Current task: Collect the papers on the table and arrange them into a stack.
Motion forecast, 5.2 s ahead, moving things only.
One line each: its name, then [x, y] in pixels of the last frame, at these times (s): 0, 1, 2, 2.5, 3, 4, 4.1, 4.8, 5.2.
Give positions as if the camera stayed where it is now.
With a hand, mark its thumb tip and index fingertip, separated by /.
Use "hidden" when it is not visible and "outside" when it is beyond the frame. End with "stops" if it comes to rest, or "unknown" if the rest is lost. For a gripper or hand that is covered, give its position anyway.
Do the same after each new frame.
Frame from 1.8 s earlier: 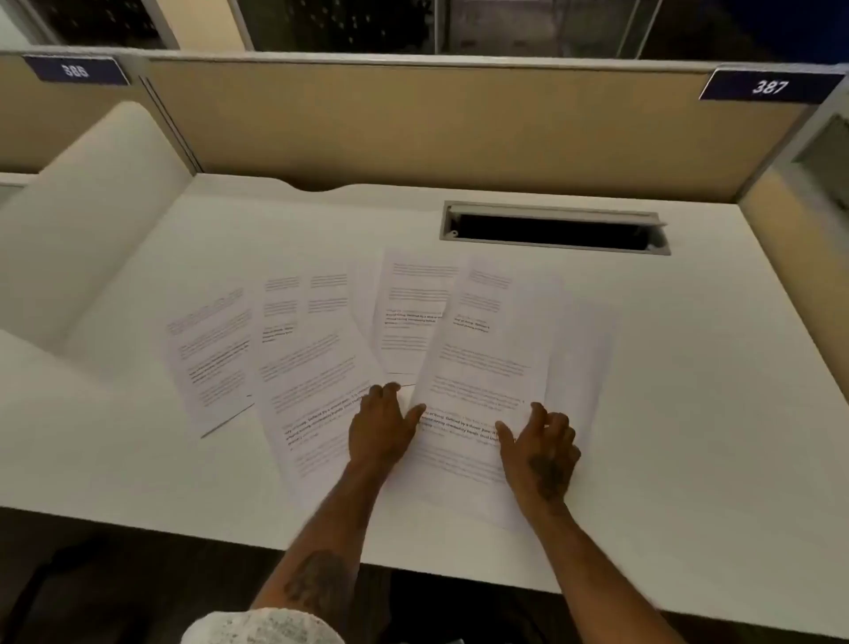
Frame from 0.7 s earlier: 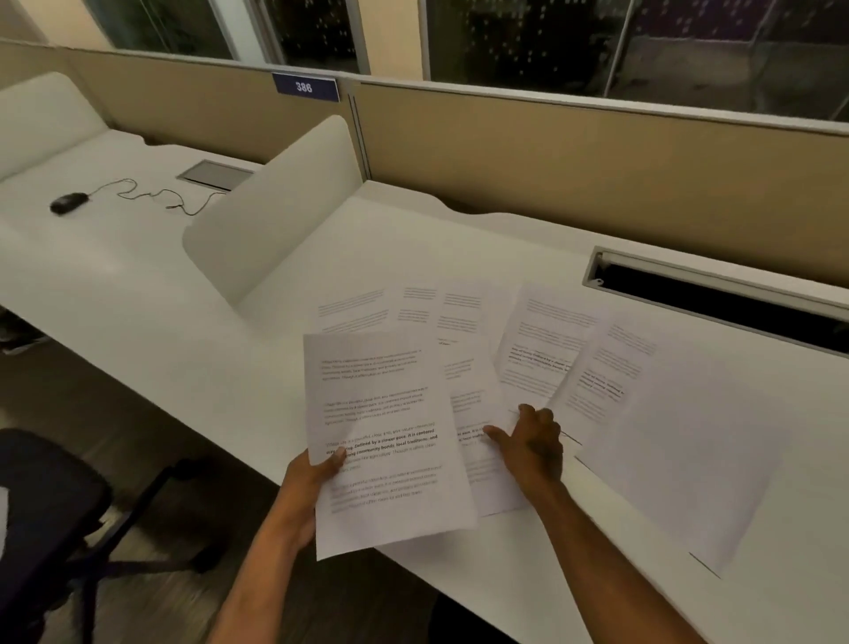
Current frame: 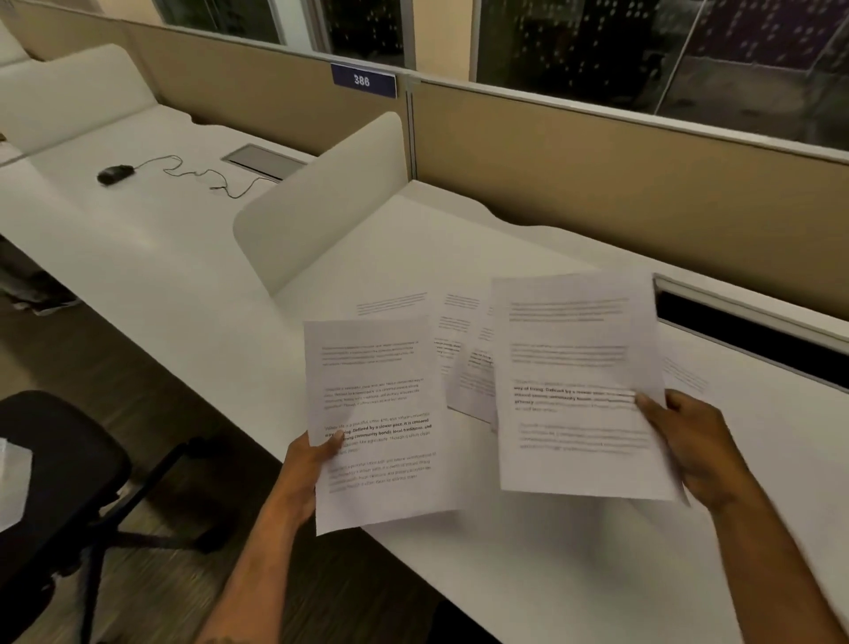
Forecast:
stack of printed papers: [378, 422] [475, 439] [451, 424] [472, 414] [467, 401] [457, 411] [442, 406] [417, 381] [421, 372]
printed paper sheet: [581, 386] [480, 434] [452, 420] [474, 412] [468, 398] hidden hidden hidden hidden
printed paper sheet: [740, 502] [731, 488] [681, 447] [675, 454] [639, 397] [449, 411] [436, 408] [419, 390] [423, 379]
printed paper sheet: [618, 380] [618, 380] [618, 380] [618, 380] [607, 372] [590, 360] [580, 362] [577, 368] [564, 334]
left hand: [347, 438]/[348, 424] [440, 453]/[438, 431] [417, 437]/[415, 415] [433, 425]/[433, 403] [429, 412]/[426, 393] [418, 420]/[418, 403] [400, 416]/[399, 398] [374, 389]/[375, 375] [381, 381]/[383, 367]
right hand: [636, 395]/[630, 397] [741, 590]/[807, 631] [596, 420]/[613, 434] [692, 469]/[741, 490] [711, 399]/[704, 382] [566, 375]/[584, 377] [588, 384]/[624, 400] [603, 406]/[631, 408] [611, 362]/[618, 354]

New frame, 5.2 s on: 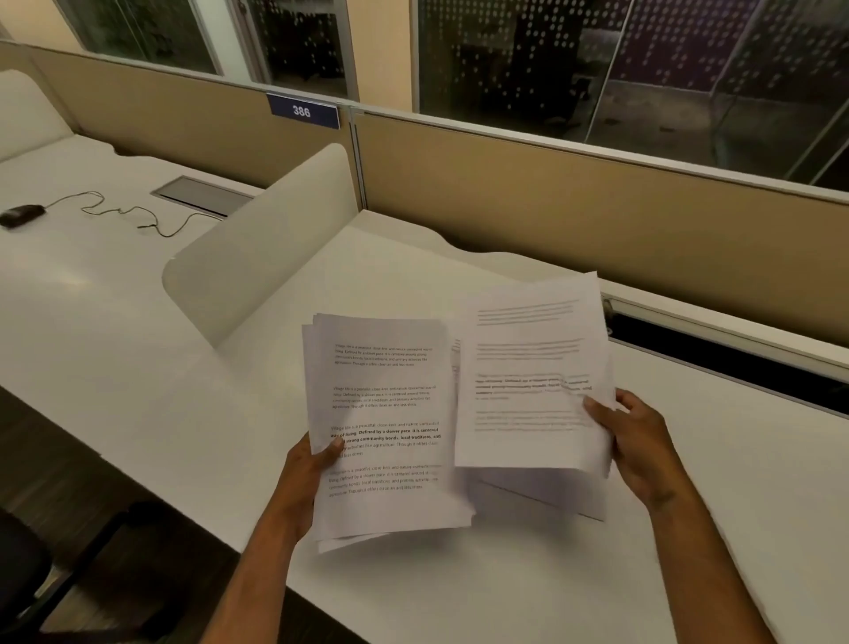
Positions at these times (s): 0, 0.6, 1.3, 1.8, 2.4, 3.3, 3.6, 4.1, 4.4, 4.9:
stack of printed papers: [387, 428] [396, 431] [347, 424] [343, 424] [338, 424] [322, 415] [324, 413] [330, 447] [288, 463] [242, 440]
printed paper sheet: [533, 377] [401, 425] [353, 421] [348, 421] [342, 422] [327, 414] [330, 411] hidden hidden hidden
printed paper sheet: [554, 491] [554, 491] [611, 350] [558, 444] [550, 426] [485, 389] [473, 358] [325, 445] [283, 455] [229, 429]
printed paper sheet: [476, 385] [476, 385] [476, 385] [476, 385] [476, 385] [469, 391] [456, 366] hidden hidden hidden
printed paper sheet: hidden hidden [414, 363] [414, 363] [414, 363] [414, 363] [414, 363] [414, 363] [436, 389] [437, 385]
left hand: [343, 444]/[345, 426] [355, 441]/[355, 425] [304, 441]/[304, 422] [300, 440]/[299, 421] [294, 438]/[295, 420] [280, 431]/[280, 414] [287, 430]/[287, 411] [267, 461]/[280, 447] [247, 495]/[242, 474] [200, 471]/[197, 453]
right hand: [582, 401]/[587, 391] [454, 434]/[468, 433] [634, 406]/[644, 397] [473, 479]/[502, 484] [574, 440]/[585, 440] [515, 385]/[530, 380] [516, 356]/[523, 341] [373, 423]/[384, 402] [408, 384]/[426, 381] [462, 397]/[475, 398]

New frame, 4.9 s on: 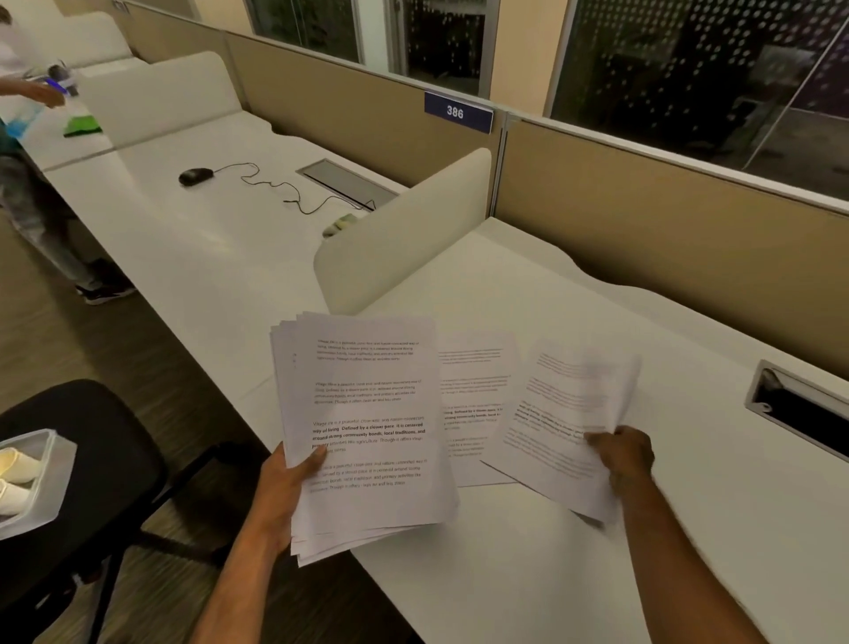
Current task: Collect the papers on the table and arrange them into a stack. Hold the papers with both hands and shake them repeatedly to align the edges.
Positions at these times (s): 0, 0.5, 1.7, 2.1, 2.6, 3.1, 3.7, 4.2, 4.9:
stack of printed papers: [366, 432] [332, 426] [513, 460] [588, 525] [635, 453] [700, 528] [670, 501] [687, 503] [655, 433]
printed paper sheet: [562, 425] [334, 416] hidden hidden hidden hidden hidden hidden hidden
printed paper sheet: [474, 408] [467, 418] [528, 461] hidden hidden hidden hidden hidden hidden
left hand: [328, 453]/[324, 432] [294, 449]/[291, 426] [465, 470]/[457, 448] [540, 527]/[534, 502] [573, 448]/[571, 434] [659, 441]/[621, 425] [608, 432]/[611, 428] [627, 462]/[629, 455] [585, 437]/[570, 416]
right hand: [583, 443]/[595, 446] [496, 424]/[531, 412] [564, 468]/[575, 454] [635, 513]/[623, 486] [695, 480]/[693, 462] outside/[797, 490] [738, 478]/[750, 466] [730, 507]/[742, 480] [757, 542]/[756, 497]

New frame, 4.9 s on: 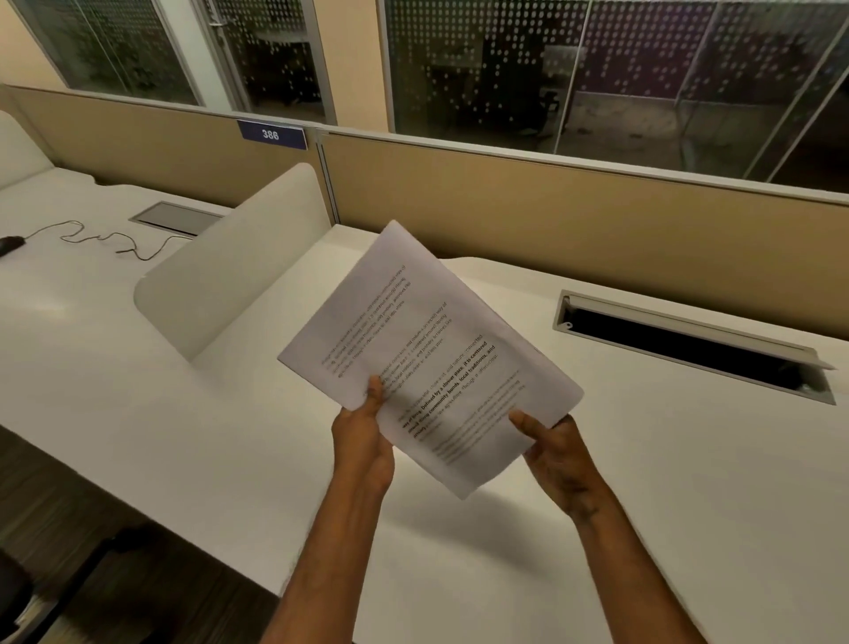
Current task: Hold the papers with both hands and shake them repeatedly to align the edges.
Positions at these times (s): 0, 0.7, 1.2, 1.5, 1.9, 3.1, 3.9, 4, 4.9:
stack of printed papers: [431, 360] [455, 415] [458, 426] [463, 421] [453, 350] [472, 400] [444, 339] [446, 349] [465, 411]
left hand: [380, 380]/[376, 369] [376, 386]/[376, 382] [383, 425]/[384, 423] [385, 411]/[388, 413] [378, 398]/[373, 382] [426, 401]/[431, 398] [412, 376]/[410, 358] [414, 388]/[413, 368] [396, 421]/[398, 419]
right hand: [507, 415]/[507, 384] [521, 399]/[515, 381] [518, 430]/[515, 408] [527, 418]/[526, 402] [508, 406]/[503, 379] [511, 396]/[501, 390] [513, 400]/[513, 375] [521, 389]/[520, 367] [526, 421]/[523, 407]

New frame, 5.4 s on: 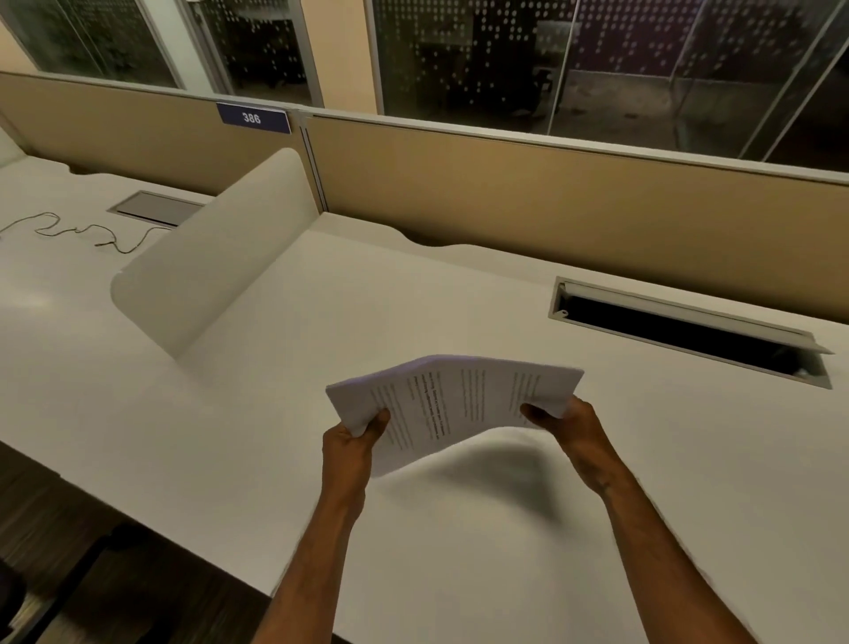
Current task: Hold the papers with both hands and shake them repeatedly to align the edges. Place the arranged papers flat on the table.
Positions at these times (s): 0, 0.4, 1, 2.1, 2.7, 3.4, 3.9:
stack of printed papers: [455, 400] [451, 357] [453, 390] [455, 397] [478, 323] [488, 306] [490, 303]
left hand: [388, 412]/[385, 408] [392, 419]/[389, 401] [401, 378]/[396, 364] [401, 430]/[408, 425] [429, 332]/[424, 344] [433, 311]/[437, 320] [437, 310]/[436, 315]
right hand: [524, 405]/[528, 379] [503, 381]/[497, 357] [493, 379]/[483, 365] [507, 437]/[500, 443] [513, 359]/[509, 366] [530, 337]/[524, 337] [532, 334]/[529, 338]

